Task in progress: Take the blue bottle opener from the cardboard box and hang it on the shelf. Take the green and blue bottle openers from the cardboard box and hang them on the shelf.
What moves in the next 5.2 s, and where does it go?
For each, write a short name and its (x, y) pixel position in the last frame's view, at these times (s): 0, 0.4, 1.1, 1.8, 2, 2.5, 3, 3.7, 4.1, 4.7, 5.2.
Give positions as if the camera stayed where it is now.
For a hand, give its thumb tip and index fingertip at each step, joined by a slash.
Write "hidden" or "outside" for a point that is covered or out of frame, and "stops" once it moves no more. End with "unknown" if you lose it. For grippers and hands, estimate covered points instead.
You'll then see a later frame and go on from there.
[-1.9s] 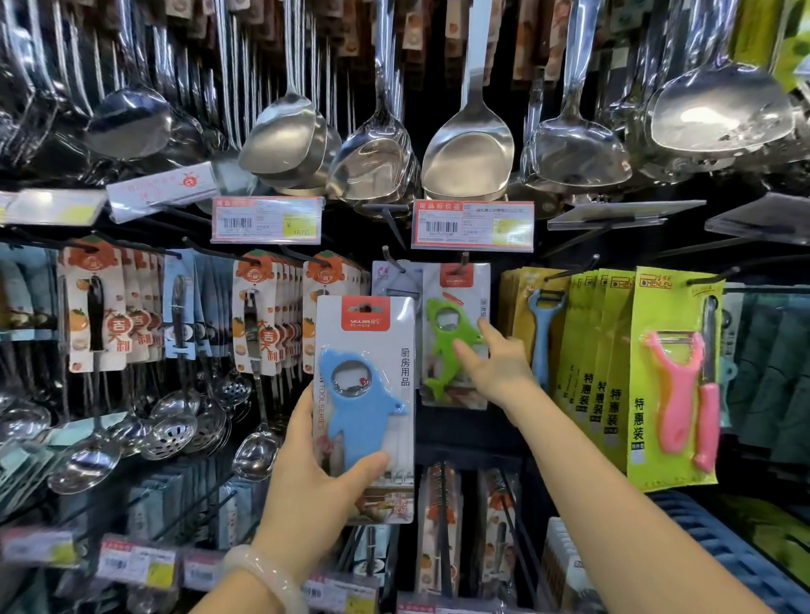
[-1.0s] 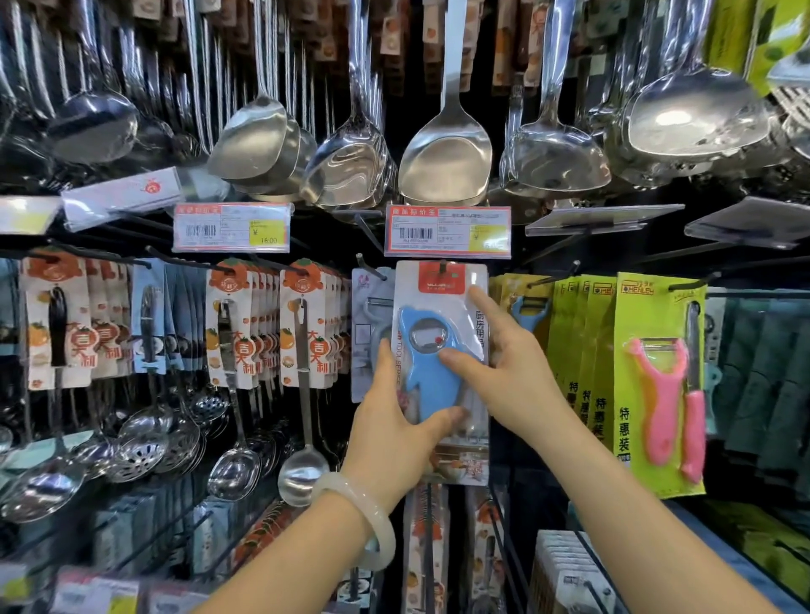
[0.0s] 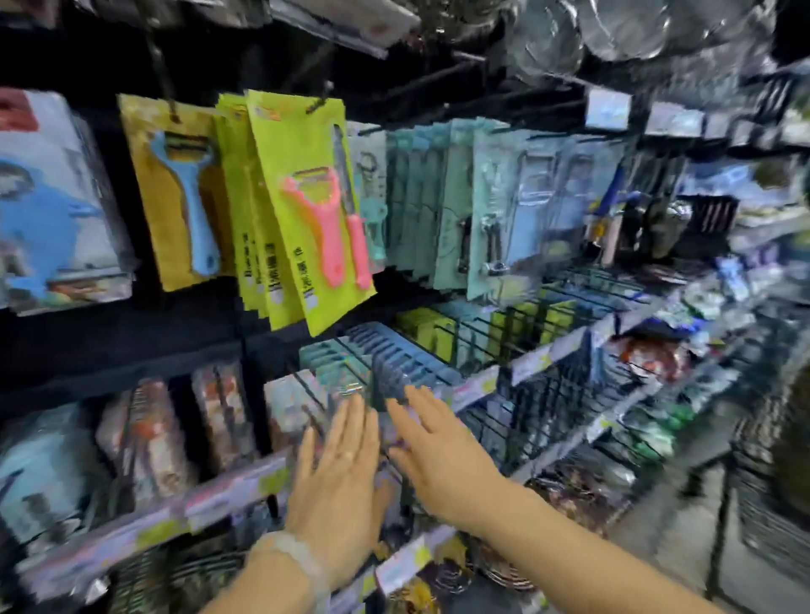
blue dolphin bottle opener pack: hidden outside outside outside outside outside outside outside outside (745, 351) (723, 601)
green dolphin bottle opener pack: hidden hidden hidden hidden hidden outside outside outside outside outside (634, 441)
left hand: (393, 462)/(374, 383) (732, 479)/(697, 410) outside outside outside outside outside outside outside (809, 372)/(753, 332) (799, 605)/outside
right hand: (387, 441)/(386, 391) (721, 500)/(717, 477) outside outside outside outside outside outside outside (803, 362)/(808, 339) (700, 481)/(685, 439)

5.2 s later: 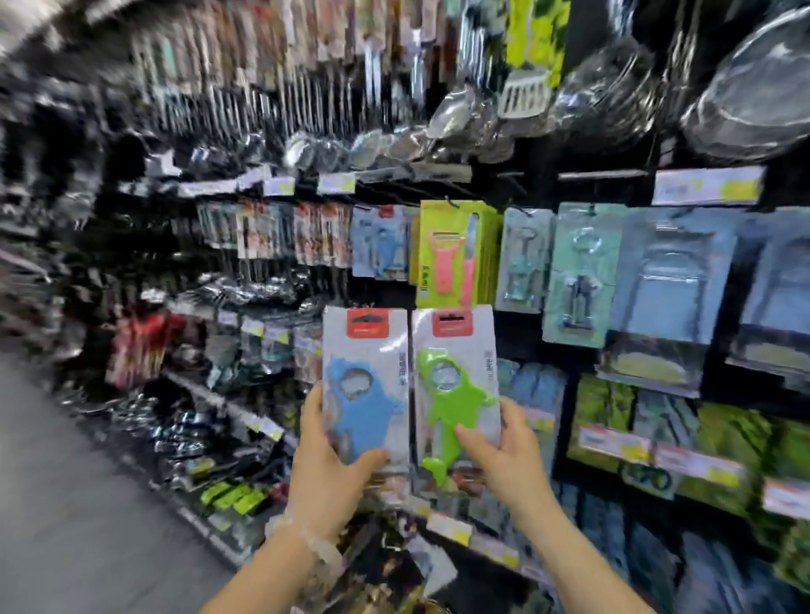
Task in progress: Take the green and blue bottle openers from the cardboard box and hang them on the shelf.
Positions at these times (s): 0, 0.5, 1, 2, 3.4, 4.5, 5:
blue dolphin bottle opener pack: (366, 405) (307, 302) (295, 261) (301, 257) (347, 242) (366, 237) hidden
green dolphin bottle opener pack: (454, 399) (363, 289) (346, 243) (368, 243) hidden hidden hidden
left hand: (389, 444)/(323, 372) (317, 323)/(278, 278) (299, 277)/(276, 243) (302, 275)/(287, 240) (339, 248)/(340, 223) (380, 298)/(380, 272) (524, 449)/(551, 400)
right hand: (458, 434)/(466, 405) (358, 298)/(366, 286) (339, 247)/(346, 240) (359, 244)/(379, 246) (336, 230)/(354, 200) (371, 280)/(393, 264) (553, 470)/(602, 453)

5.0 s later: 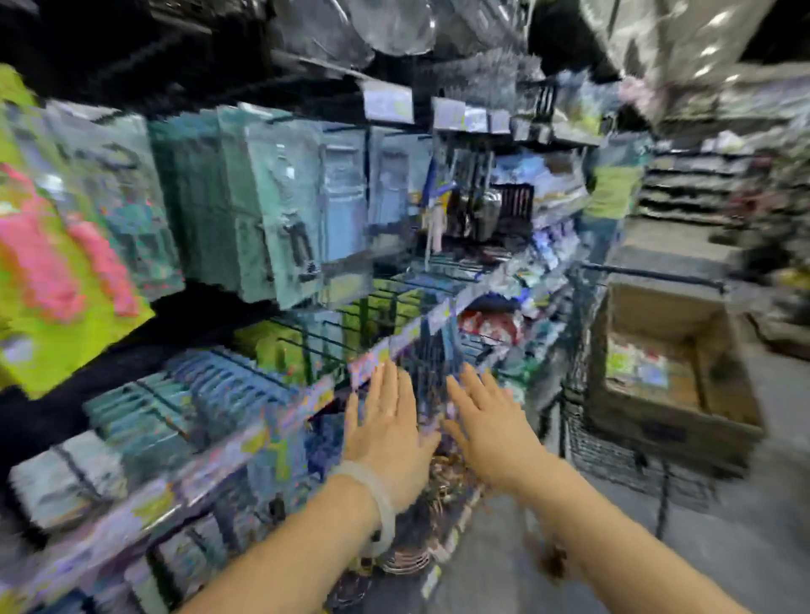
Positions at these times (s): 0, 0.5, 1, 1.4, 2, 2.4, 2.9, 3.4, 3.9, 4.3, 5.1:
green dolphin bottle opener pack: (620, 362) (620, 362) (620, 362) (620, 362) (616, 360) (630, 360) (630, 303) (615, 308) (611, 301) (570, 286) (376, 529)
blue dolphin bottle opener pack: hidden hidden hidden hidden hidden (660, 286) (660, 286) (636, 326) (659, 283) (653, 249) (411, 418)
left hand: (435, 416)/(398, 358) (667, 413)/(635, 365) (662, 333)/(642, 308) (637, 333)/(619, 314) (627, 327)/(609, 313) (638, 325)/(618, 313) (644, 312)/(623, 300) (627, 319)/(614, 304) (622, 311)/(605, 295) (589, 297)/(557, 284) (455, 518)/(366, 560)
right hand: (443, 410)/(448, 364) (678, 408)/(688, 378) (682, 336)/(695, 321) (653, 348)/(661, 341) (608, 359)/(634, 355) (631, 360)/(635, 358) (652, 307)/(647, 312) (628, 359)/(634, 363) (644, 323)/(649, 317) (613, 287)/(613, 270) (445, 423)/(438, 372)

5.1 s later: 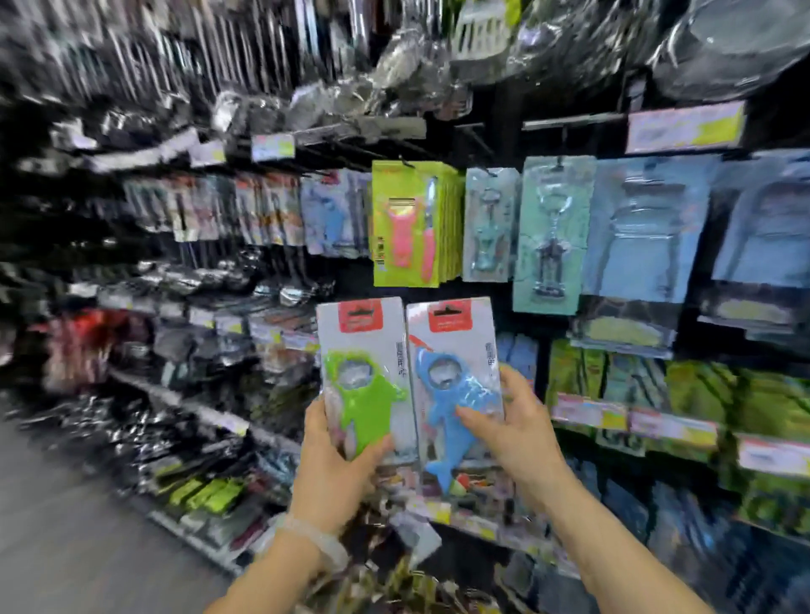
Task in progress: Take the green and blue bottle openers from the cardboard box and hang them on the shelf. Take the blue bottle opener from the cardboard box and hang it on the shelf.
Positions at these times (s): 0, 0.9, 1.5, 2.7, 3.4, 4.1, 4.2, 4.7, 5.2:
green dolphin bottle opener pack: (367, 395) (229, 262) (250, 244) (309, 218) (305, 219) (329, 205) stops
blue dolphin bottle opener pack: (454, 395) (301, 265) (301, 220) hidden hidden hidden hidden hidden hidden
left hand: (391, 439)/(347, 390) (240, 276)/(218, 258) (245, 259)/(240, 236) (298, 230)/(292, 204) (274, 221)/(295, 208) (332, 267)/(337, 235) (359, 300)/(378, 269) outside/(767, 563) unknown
right hand: (454, 408)/(469, 367) (284, 258)/(295, 238) (295, 211)/(302, 199) (290, 204)/(304, 171) (280, 190)/(300, 163) (326, 253)/(352, 231) (351, 275)/(384, 256) outside unknown

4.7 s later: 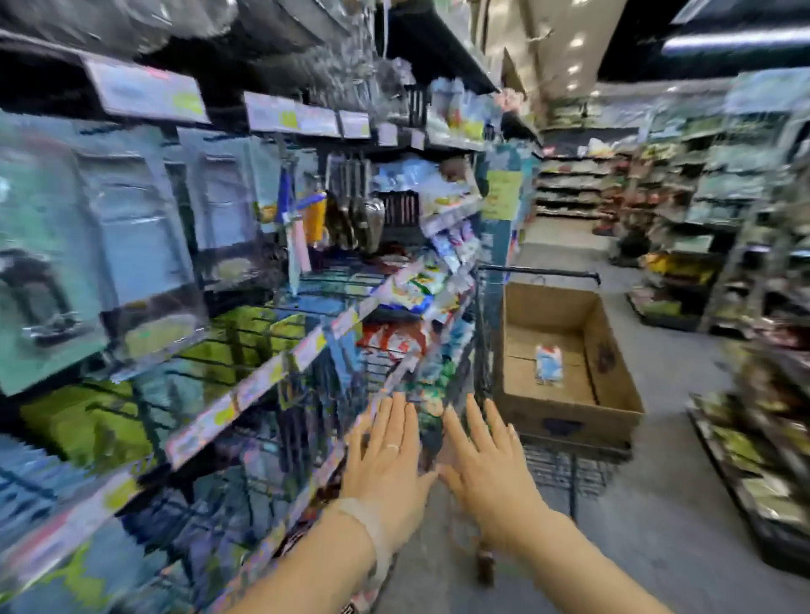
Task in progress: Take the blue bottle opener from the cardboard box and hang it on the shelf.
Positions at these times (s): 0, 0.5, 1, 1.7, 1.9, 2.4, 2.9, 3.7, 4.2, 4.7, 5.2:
blue dolphin bottle opener pack: (548, 365) (548, 365) (548, 365) (548, 366) (548, 365) (513, 289) (414, 310) hidden hidden hidden hidden
left hand: (437, 453)/(409, 389) (523, 364)/(508, 328) (529, 328)/(517, 304) (527, 344)/(514, 317) (522, 344)/(510, 318) (534, 303)/(498, 284) (438, 327)/(393, 304) unknown
right hand: (434, 461)/(452, 453) (529, 357)/(541, 330) (557, 326)/(571, 311) (536, 367)/(557, 367) (540, 366)/(556, 368) (520, 294)/(516, 289) (423, 326)/(420, 303) unknown

